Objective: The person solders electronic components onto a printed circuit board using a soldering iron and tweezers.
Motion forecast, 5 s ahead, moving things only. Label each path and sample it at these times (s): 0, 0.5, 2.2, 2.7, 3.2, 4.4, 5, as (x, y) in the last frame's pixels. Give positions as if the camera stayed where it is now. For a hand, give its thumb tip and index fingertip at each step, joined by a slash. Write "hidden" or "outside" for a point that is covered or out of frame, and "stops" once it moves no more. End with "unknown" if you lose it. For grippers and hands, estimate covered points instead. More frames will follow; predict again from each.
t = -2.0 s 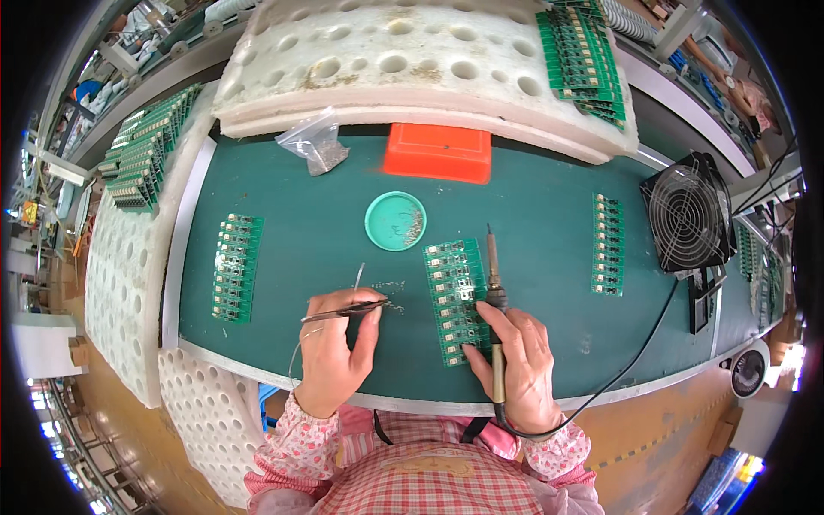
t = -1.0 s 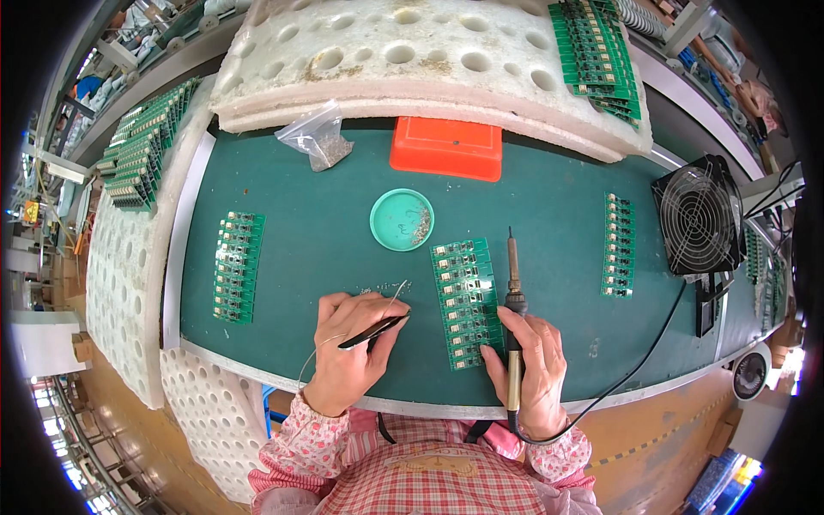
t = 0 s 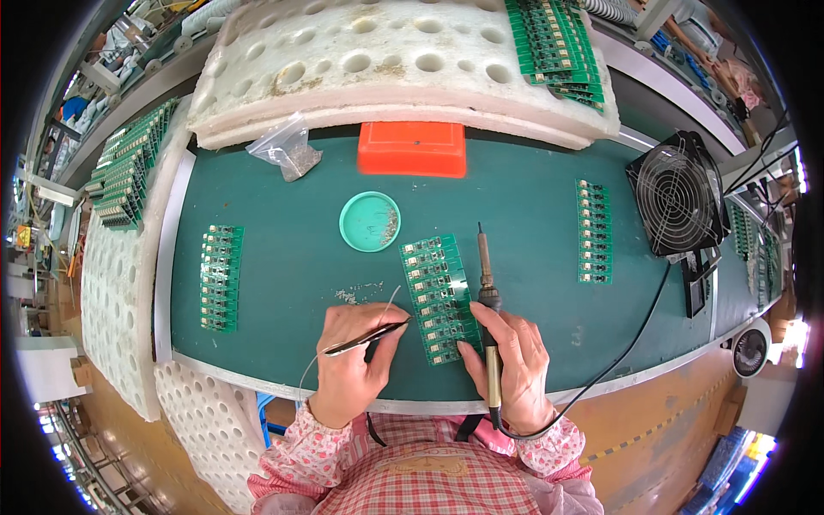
soldering iron: (491, 324) (490, 327) (523, 361) (523, 375) (497, 382) (492, 317) (492, 317)
black tweezers: (368, 337) (386, 340) hidden (397, 344) (400, 344) (345, 328) (346, 329)
thin solder wire: (336, 345) (351, 349) hidden (357, 354) (361, 355) (310, 339) (312, 342)
right hand: (465, 345)/(478, 304) (466, 346)/(480, 305) (517, 377)/(511, 354) (488, 355)/(492, 352) (469, 370)/(475, 361) (457, 340)/(481, 295) (459, 340)/(480, 296)

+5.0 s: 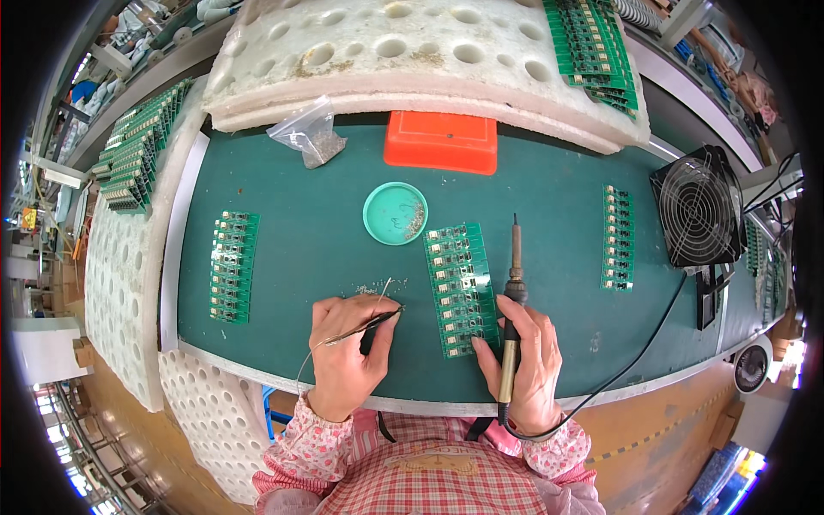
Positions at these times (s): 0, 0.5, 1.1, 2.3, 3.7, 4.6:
soldering iron: (514, 319) (528, 330) (524, 330) (538, 376) (515, 387) (520, 360)
black tweezers: (363, 326) (402, 342) (408, 343) hidden hidden (411, 344)
thin solder wire: (327, 337) (365, 349) (371, 352) hidden hidden (373, 350)
left hand: (387, 317)/(392, 311) (428, 332)/(433, 323) (428, 331)/(437, 322) unknown
right hand: (478, 340)/(504, 298) (491, 343)/(520, 309) (489, 343)/(517, 312) (528, 398)/(530, 368) (490, 379)/(497, 366) (491, 364)/(502, 344)

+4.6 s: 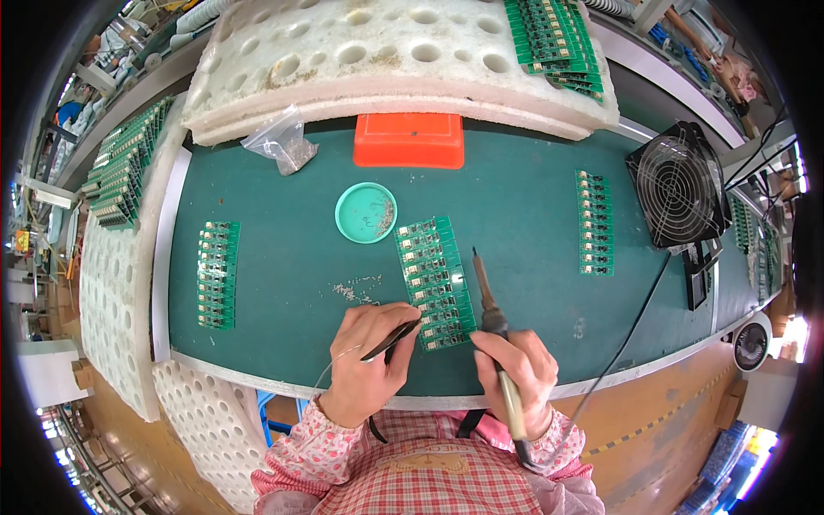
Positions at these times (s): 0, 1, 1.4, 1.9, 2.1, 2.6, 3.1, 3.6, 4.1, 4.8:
soldering iron: (501, 350) (480, 316) (480, 317) (496, 325) (507, 331) (502, 330) (506, 341) (528, 366) (528, 368) (522, 374)
black tweezers: (391, 340) (335, 311) (334, 312) (357, 335) (384, 342) stops
thin solder wire: (354, 348) (303, 330) (304, 331) (323, 345) (347, 354) stops
left hand: (410, 327)/(412, 316) (359, 304)/(357, 292) (359, 303)/(359, 294) (388, 324)/(388, 315) (406, 333)/(411, 323) stops
right hand: (472, 356)/(480, 334) (454, 336)/(465, 296) (454, 337)/(465, 297) (465, 338)/(479, 306) (473, 339)/(491, 313) (472, 338)/(488, 311) (476, 346)/(493, 325) (510, 370)/(512, 354) (504, 372)/(509, 355) (509, 392)/(512, 367)

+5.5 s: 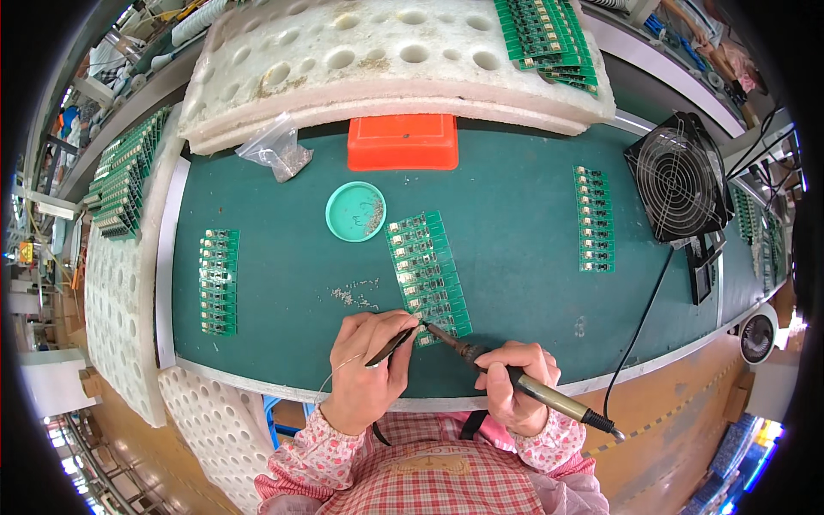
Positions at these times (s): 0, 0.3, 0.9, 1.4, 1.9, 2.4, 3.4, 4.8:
soldering iron: (512, 376) (495, 381) (495, 383) (493, 392) (501, 363) (477, 355) (517, 340) (517, 353)
black tweezers: (393, 345) (394, 345) (387, 345) (384, 345) (368, 356) (374, 384) (338, 330) (377, 354)
thin solder wire: (353, 357) (354, 357) (349, 356) (348, 357) (334, 366) (345, 368) (309, 334) (345, 349)
left hand: (406, 334)/(412, 321) (405, 335)/(413, 321) (404, 334)/(412, 320) (402, 333)/(408, 318) (389, 345)/(394, 334) (392, 368)/(396, 360) (363, 320)/(364, 310) (405, 345)/(409, 333)
right hand: (478, 362)/(486, 357) (468, 370)/(474, 362) (458, 372)/(466, 363) (462, 375)/(470, 367) (471, 369)/(474, 354) (449, 366)/(448, 355) (484, 349)/(491, 335) (484, 358)/(492, 345)

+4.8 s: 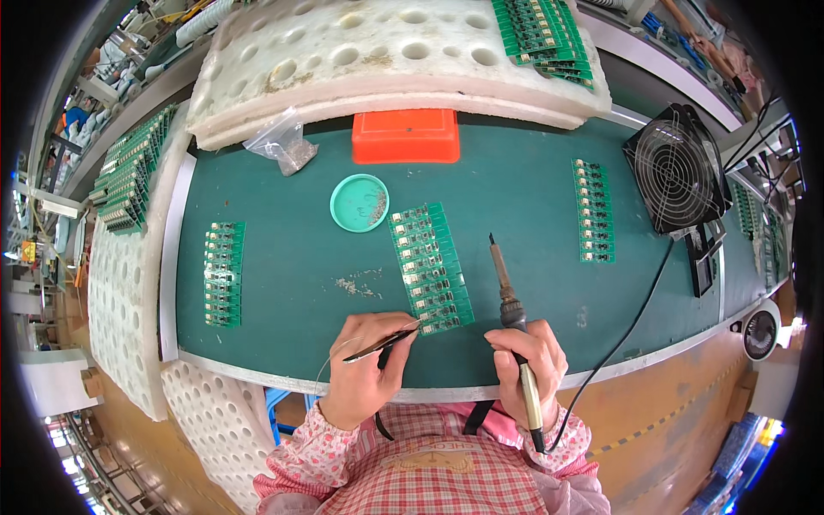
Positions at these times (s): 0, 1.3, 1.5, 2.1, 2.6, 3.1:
soldering iron: (520, 342) (530, 390) (530, 389) (525, 385) (511, 383) (498, 388)
thin solder wire: (348, 340) (356, 341) (357, 340) (360, 340) (365, 340) hidden
right hand: (487, 348)/(494, 334) (518, 398)/(523, 378) (515, 399)/(526, 376) (509, 389)/(518, 375) (479, 373)/(489, 364) (474, 378)/(482, 375)

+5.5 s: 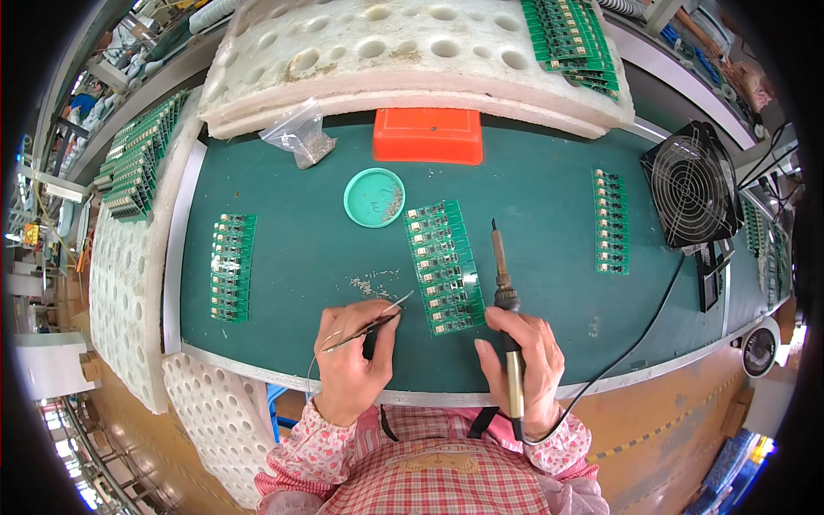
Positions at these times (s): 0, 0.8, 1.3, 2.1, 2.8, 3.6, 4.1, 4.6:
soldering iron: (511, 328) (525, 355) (545, 394) stops
black tweezers: (362, 331) (400, 358) (400, 358) (399, 359) (373, 348) (372, 350) (390, 360) (397, 358)
thin solder wire: (333, 335) (372, 354) (372, 353) (370, 357) (345, 350) (344, 351) (363, 358) (368, 357)
left hand: (386, 320)/(391, 312) (422, 346)/(431, 336) (423, 344)/(430, 334) (416, 344)/(423, 336) (399, 340)/(400, 330) (398, 341)/(399, 332) (417, 347)/(421, 338) (421, 343)/(426, 334)
right hand: (477, 343)/(494, 310) (495, 359)/(512, 343) (537, 402)/(536, 378) stops

